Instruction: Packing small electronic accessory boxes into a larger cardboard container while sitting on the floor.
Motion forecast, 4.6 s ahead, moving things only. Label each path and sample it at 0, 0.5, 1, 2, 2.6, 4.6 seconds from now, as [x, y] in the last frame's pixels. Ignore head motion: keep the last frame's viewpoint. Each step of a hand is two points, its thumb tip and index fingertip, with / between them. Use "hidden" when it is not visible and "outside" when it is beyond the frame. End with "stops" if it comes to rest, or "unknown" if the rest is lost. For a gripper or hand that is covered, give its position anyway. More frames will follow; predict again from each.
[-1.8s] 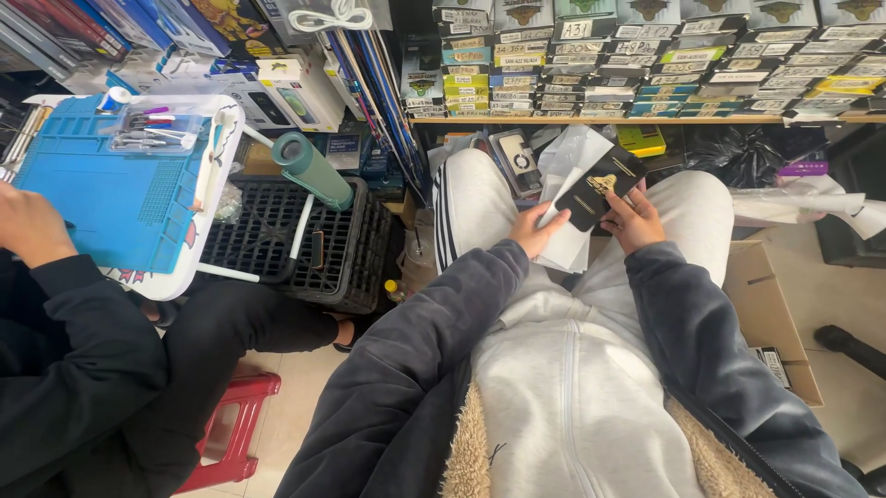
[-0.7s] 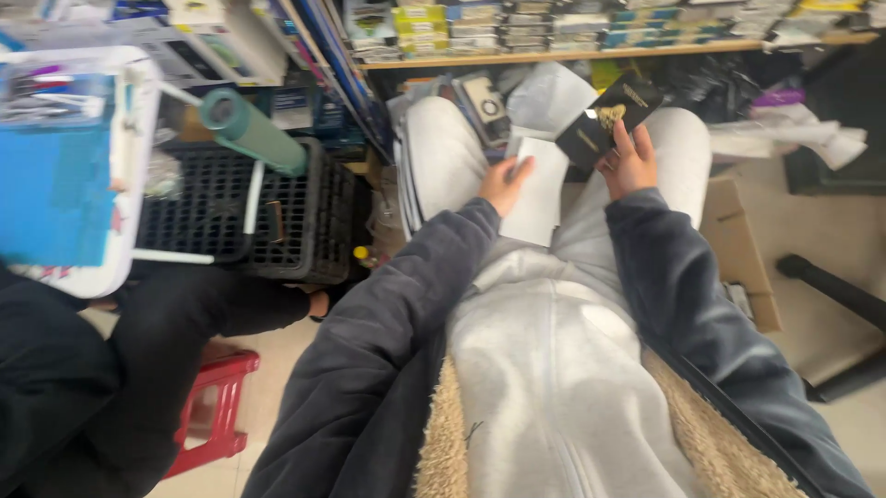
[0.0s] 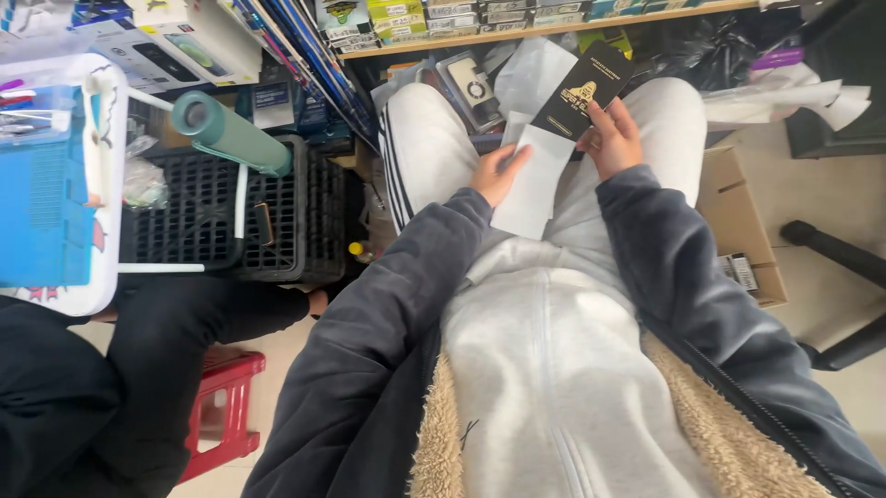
stack of white sleeves: [529, 184] [530, 184] [524, 184] [528, 161] [534, 167] [520, 173]
black screen protector with gold logo: [581, 94] [575, 110] [549, 116] hidden [684, 272] hidden
right hand: [587, 100]/[593, 88] [585, 116]/[619, 66] [561, 126]/[566, 98] unknown

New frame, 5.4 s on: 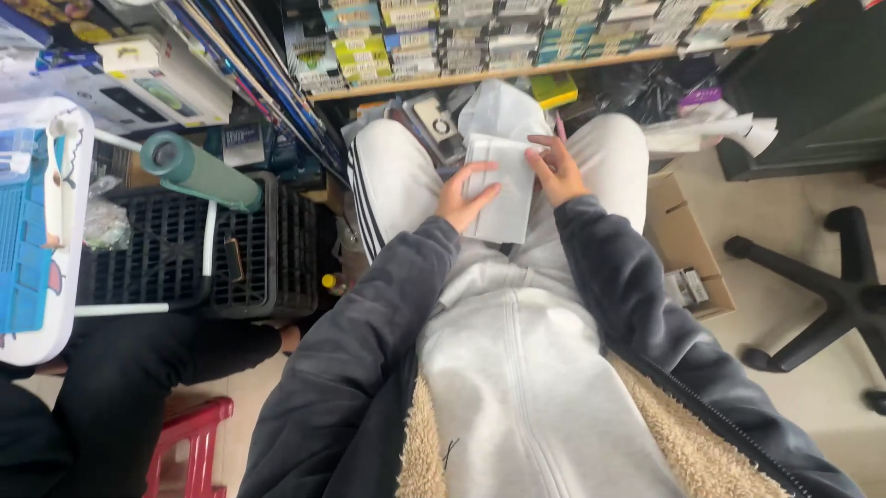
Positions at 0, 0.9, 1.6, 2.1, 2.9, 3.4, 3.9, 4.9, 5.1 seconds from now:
black screen protector with gold logo: hidden [505, 185] [542, 133] [544, 141] [517, 145] [518, 146] [514, 145] [506, 138] [517, 146]
left hand: [497, 186]/[495, 165] [502, 184]/[489, 175] [501, 184]/[496, 181] [502, 177]/[491, 173] [488, 175]/[488, 171] [489, 174]/[486, 170] [484, 172]/[479, 167] [479, 169]/[474, 167] [486, 173]/[475, 169]
right hand: [528, 150]/[533, 136] [531, 150]/[529, 154] [548, 134]/[552, 138] [573, 121]/[568, 130] [505, 172]/[485, 161] [501, 175]/[489, 156] [521, 159]/[515, 134] [513, 164]/[504, 150] [534, 143]/[548, 111]

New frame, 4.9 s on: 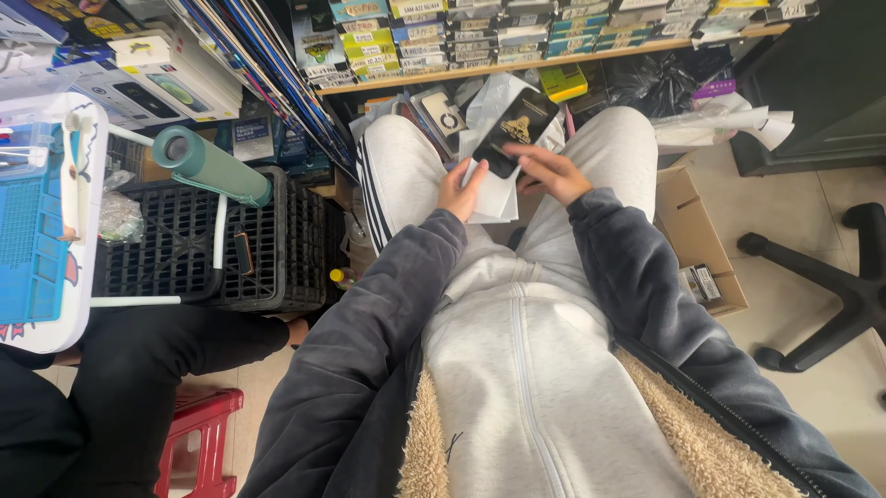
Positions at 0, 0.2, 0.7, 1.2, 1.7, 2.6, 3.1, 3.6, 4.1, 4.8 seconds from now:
black screen protector with gold logo: [515, 131] [526, 139] [529, 143] [530, 147] [531, 149] [530, 147] [520, 139] [509, 128] [523, 138] [529, 144]
right hand: [522, 157]/[512, 143] [544, 136]/[558, 104] [532, 148]/[536, 120] [502, 184]/[491, 157] [523, 159]/[530, 124] [538, 141]/[548, 112] [523, 149]/[528, 120] [513, 167]/[497, 162] [512, 169]/[504, 141] [503, 184]/[494, 155]

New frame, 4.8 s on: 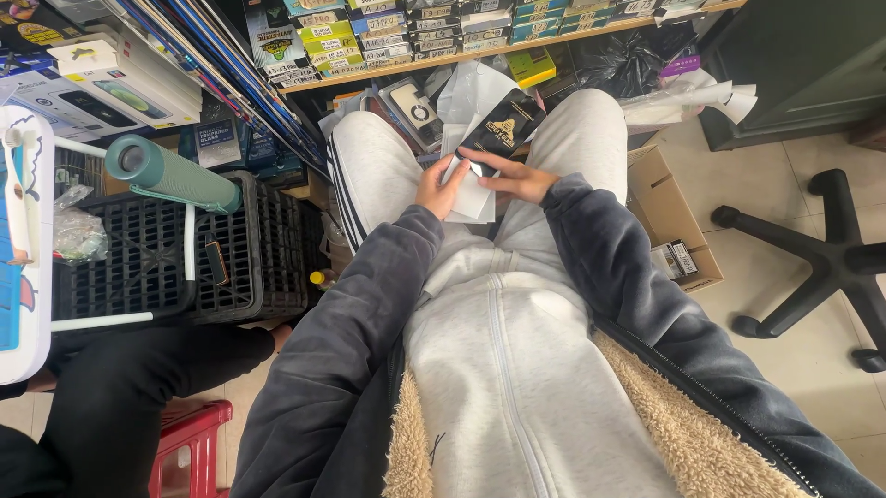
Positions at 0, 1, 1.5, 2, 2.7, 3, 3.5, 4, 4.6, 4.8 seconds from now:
stack of white sleeves: [471, 188] [466, 176] [471, 186] [469, 191] [479, 191] [474, 207] [477, 191] [474, 192] [465, 202] [462, 199]
black screen protector with gold logo: [500, 131] [484, 115] [498, 128] [500, 132] [506, 122] [484, 146] [541, 98] [506, 118] [489, 131] [483, 136]
left hand: [470, 161]/[469, 158] [461, 150]/[453, 148] [470, 161]/[468, 154] [471, 163]/[470, 159] [484, 164]/[480, 160] [477, 156]/[477, 156] [473, 163]/[476, 168] [471, 163]/[471, 164] stops
right hand: [477, 174]/[465, 145] [498, 130]/[491, 115] [482, 169]/[473, 140] [477, 173]/[464, 146] [509, 122]/[511, 117] [487, 144]/[494, 146] [544, 106]/[552, 95] [515, 121]/[533, 110] [498, 138]/[507, 106] [494, 146]/[497, 123]

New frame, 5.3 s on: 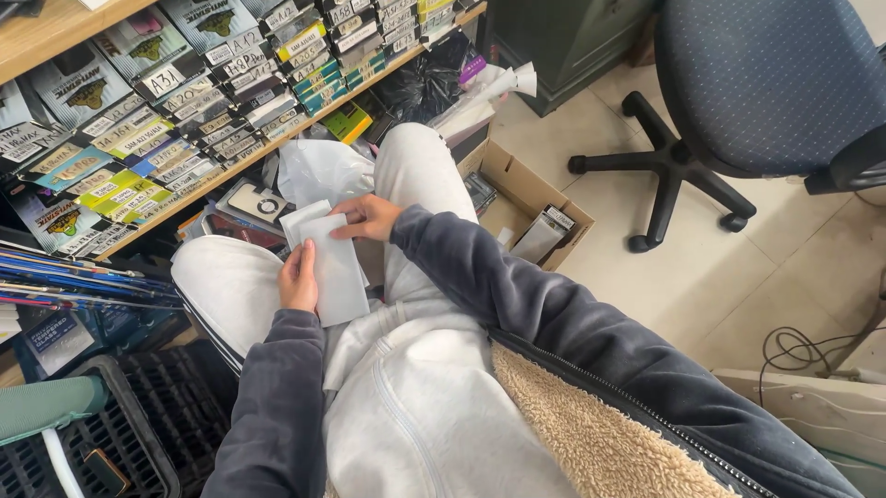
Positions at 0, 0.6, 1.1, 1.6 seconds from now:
black screen protector with gold logo: [334, 263] [498, 113] [524, 237] [528, 241]
right hand: [331, 236]/[324, 223] [532, 100]/[530, 108] [540, 227]/[541, 226] [539, 222]/[543, 225]

